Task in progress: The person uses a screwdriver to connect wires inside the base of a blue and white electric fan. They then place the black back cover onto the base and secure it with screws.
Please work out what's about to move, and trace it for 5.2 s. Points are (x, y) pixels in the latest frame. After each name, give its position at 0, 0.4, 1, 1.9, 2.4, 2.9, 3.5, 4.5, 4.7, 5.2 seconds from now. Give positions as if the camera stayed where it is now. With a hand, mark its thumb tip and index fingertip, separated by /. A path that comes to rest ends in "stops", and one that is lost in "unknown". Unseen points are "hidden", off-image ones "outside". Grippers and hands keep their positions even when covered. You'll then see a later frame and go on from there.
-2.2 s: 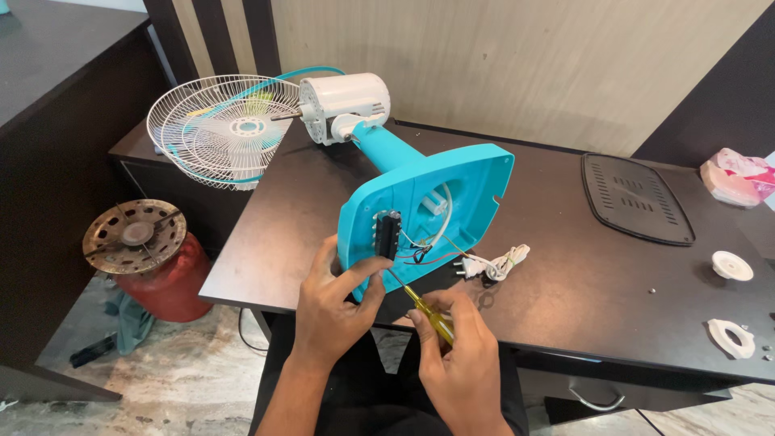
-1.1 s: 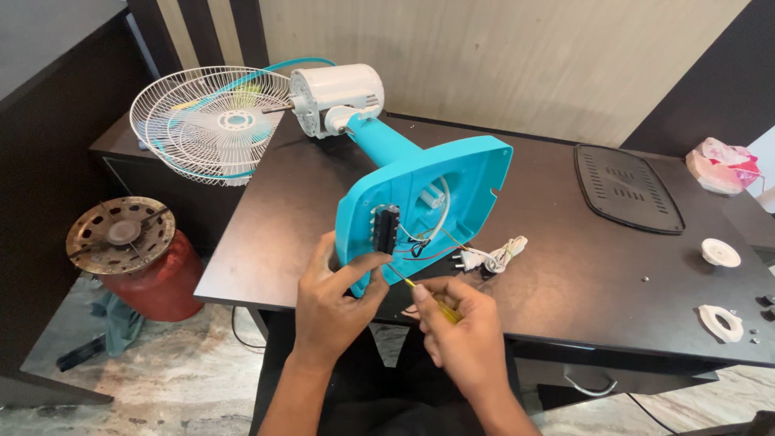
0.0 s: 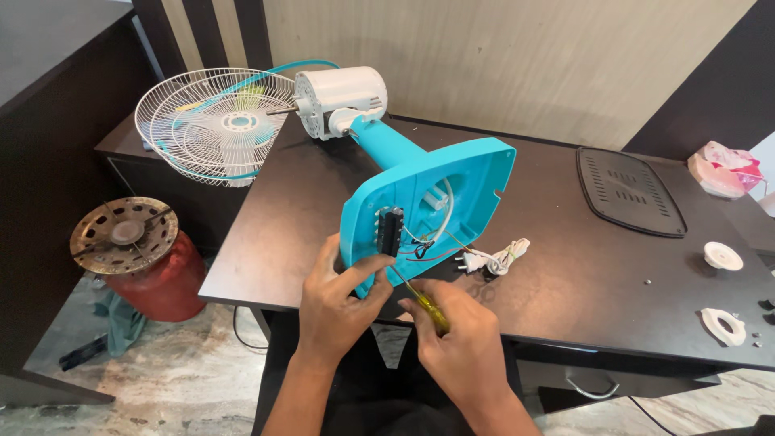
yellow-handled screwdriver: (424, 303) (434, 303) (428, 301) (475, 314) (502, 330) (607, 328) (671, 285) (482, 218) (478, 214) (519, 255)
blue and white fan body: (402, 171) (403, 171) (402, 170) (405, 168) (405, 168) (405, 168) (405, 168) (407, 164) (415, 161) (400, 163)
left hand: (384, 275)/(387, 257) (385, 276)/(389, 261) (385, 277)/(385, 266) (394, 254)/(378, 239) (417, 245)/(381, 228) (414, 253)/(383, 235) (421, 263)/(407, 268) (440, 180)/(425, 176) (414, 187)/(398, 165) (353, 184)/(333, 170)
right hand: (409, 302)/(415, 287) (416, 291)/(407, 291) (408, 294)/(413, 288) (477, 311)/(469, 307) (502, 331)/(495, 325) (578, 321)/(580, 318) (644, 273)/(661, 278) (458, 214)/(457, 221) (456, 206)/(455, 214) (497, 261)/(484, 242)

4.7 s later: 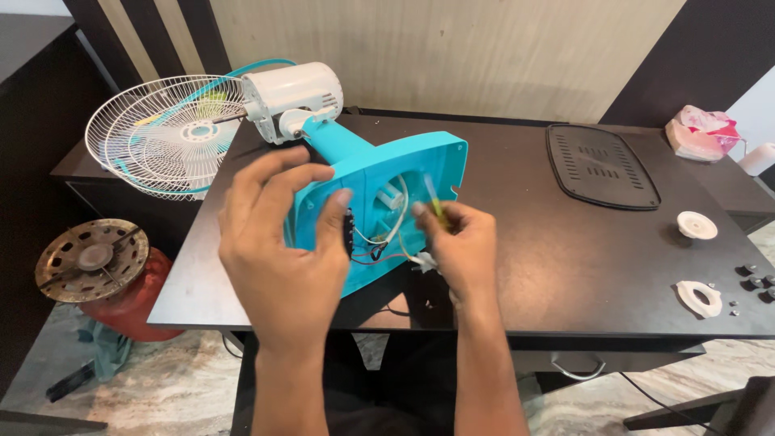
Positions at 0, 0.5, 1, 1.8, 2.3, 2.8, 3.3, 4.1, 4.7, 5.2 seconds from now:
yellow-handled screwdriver: (440, 212) (487, 251) (496, 229) (477, 221) (460, 227) (411, 237) (418, 237) (437, 244) (415, 260) (410, 265)
blue and white fan body: (360, 165) (335, 172) stops
bundled white power cord: (426, 260) (446, 261) (470, 223) (451, 220) (457, 223) (462, 227) stops
white cylindrical capacitor: (390, 197) (390, 197) (390, 197) (390, 197) (390, 197) (390, 197) (381, 223) (395, 217) (375, 217) (374, 223)
left hand: (347, 198)/(323, 177) (281, 200)/(253, 188) (330, 205)/(304, 214) (311, 202)/(277, 207) (422, 275)/(396, 267) (383, 239)/(381, 239) (373, 235)/(369, 229) (367, 219)/(363, 225) (361, 206)/(349, 194) (358, 219)/(334, 210)
right hand: (416, 206)/(417, 214) (464, 259)/(451, 240) (470, 232)/(464, 214) (453, 215)/(457, 201) (440, 226)/(430, 217) (390, 226)/(382, 253) (392, 240)/(386, 251) (401, 251)/(398, 249) (381, 256)/(382, 244) (374, 261)/(377, 251)

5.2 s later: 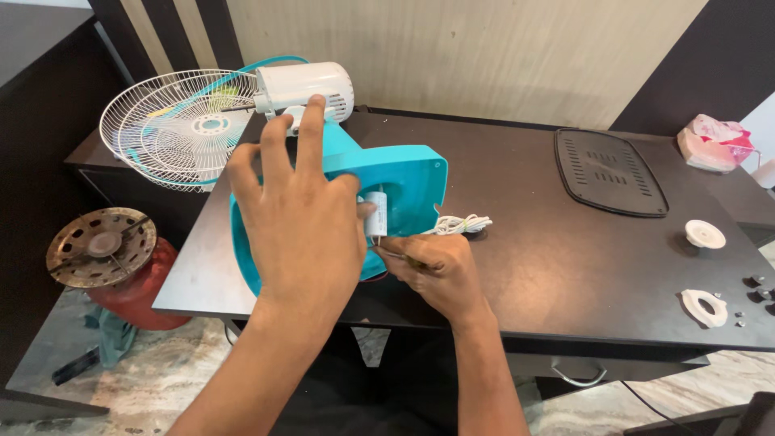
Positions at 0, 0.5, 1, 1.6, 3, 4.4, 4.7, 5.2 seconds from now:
yellow-handled screwdriver: (413, 260) (444, 245) (426, 241) (428, 242) (434, 240) (446, 231) (441, 239) (445, 242)
white cylindrical capacitor: (375, 213) (381, 223) (379, 222) (377, 231) (362, 226) (396, 197) (389, 207) (387, 222)
left hand: (363, 212)/(339, 203) (366, 219)/(355, 212) (368, 219)/(357, 215) (386, 215)/(369, 230) (368, 229)/(356, 214) (373, 267)/(355, 234) (361, 241)/(353, 220) (362, 241)/(350, 221)
right hand: (377, 255)/(381, 245) (400, 237)/(401, 216) (387, 232)/(374, 220) (397, 232)/(379, 215) (399, 230)/(378, 212) (420, 209)/(404, 191) (408, 221)/(402, 200) (404, 232)/(400, 208)

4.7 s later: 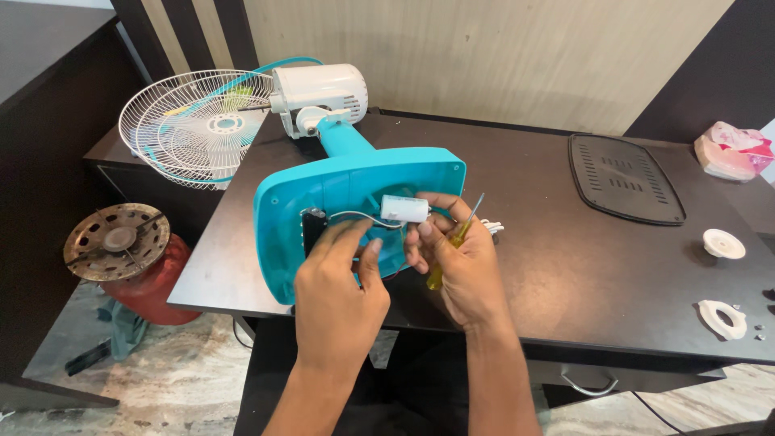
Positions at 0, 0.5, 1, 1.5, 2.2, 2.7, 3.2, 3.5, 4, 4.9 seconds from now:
yellow-handled screwdriver: (455, 241) (459, 244) (457, 241) (445, 230) (440, 230) (439, 229) (442, 231) (459, 238) (429, 248) (419, 244)
white cylindrical capacitor: (404, 208) (403, 223) (399, 221) (391, 217) (389, 215) (386, 213) (383, 213) (384, 214) (379, 217) (369, 222)
left hand: (376, 241)/(368, 220) (377, 241)/(365, 221) (382, 252)/(365, 231) (367, 223)/(360, 197) (379, 233)/(370, 203) (377, 226)/(368, 209) (368, 219)/(361, 214) (368, 219)/(361, 214) (367, 218)/(353, 215) (355, 221)/(344, 222)
right hand: (422, 222)/(417, 201) (418, 233)/(414, 210) (418, 227)/(403, 212) (410, 214)/(395, 217) (406, 213)/(394, 220) (402, 212)/(389, 214) (402, 215)/(397, 207) (408, 217)/(407, 225) (384, 219)/(383, 213) (377, 218)/(377, 207)

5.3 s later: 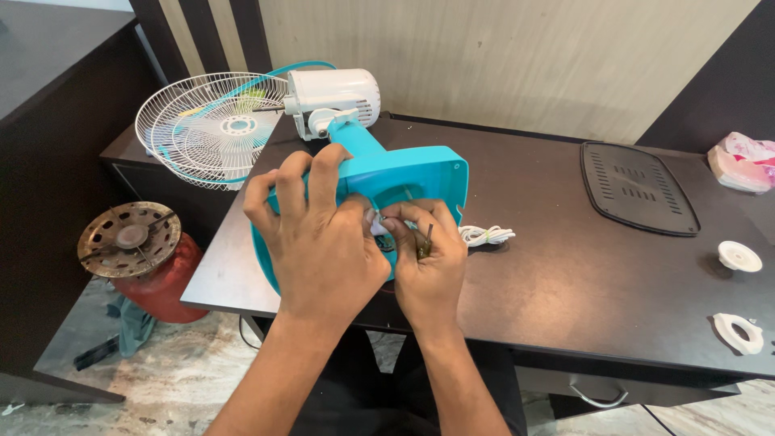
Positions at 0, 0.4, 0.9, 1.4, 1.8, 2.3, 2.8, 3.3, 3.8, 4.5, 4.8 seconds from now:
yellow-handled screwdriver: (424, 245) (421, 243) (425, 239) (423, 236) (434, 233) (427, 237) (432, 249) (425, 243) (431, 236) (436, 225) (434, 227)
left hand: (362, 221)/(355, 220) (364, 220)/(355, 217) (366, 225)/(360, 216) (371, 222)/(362, 221) (366, 222)/(364, 218) (360, 224)/(364, 211) (362, 220)/(364, 208) (363, 227)/(361, 222) (363, 223)/(361, 219) (380, 225)/(375, 202) (370, 225)/(353, 211)
right hand: (389, 220)/(385, 212) (383, 221)/(380, 215) (384, 217)/(389, 214) (382, 217)/(387, 219) (383, 216)/(391, 207) (383, 219)/(387, 206) (386, 221)/(399, 204) (386, 218)/(389, 213) (387, 215)/(404, 199) (382, 208)/(401, 190) (381, 206)/(402, 191)

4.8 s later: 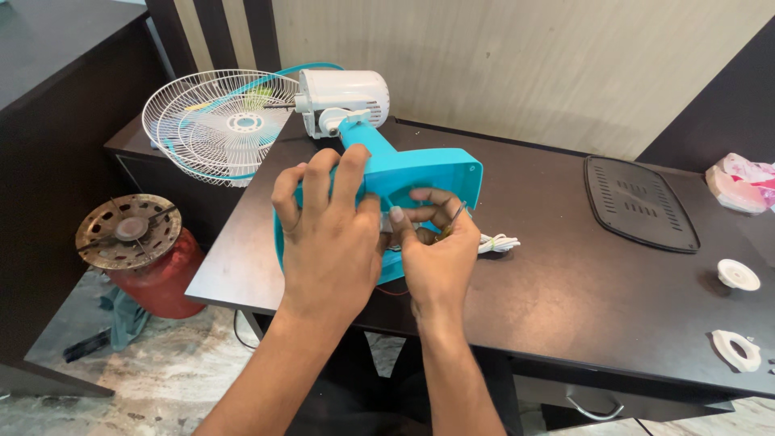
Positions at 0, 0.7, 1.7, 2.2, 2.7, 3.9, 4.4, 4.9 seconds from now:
yellow-handled screwdriver: (443, 233) (459, 254) (450, 265) (450, 267) (444, 266) (441, 265) (443, 265) (447, 258)
white cylindrical capacitor: (386, 222) (402, 219) stops
left hand: (381, 228)/(365, 213) (398, 234)/(367, 219) stops
right hand: (392, 210)/(413, 195) (432, 229)/(460, 202) (427, 253)/(436, 240) (428, 254)/(438, 239) (421, 257)/(432, 237) (415, 256)/(427, 237) (416, 251)/(425, 232) (420, 249)/(432, 233)

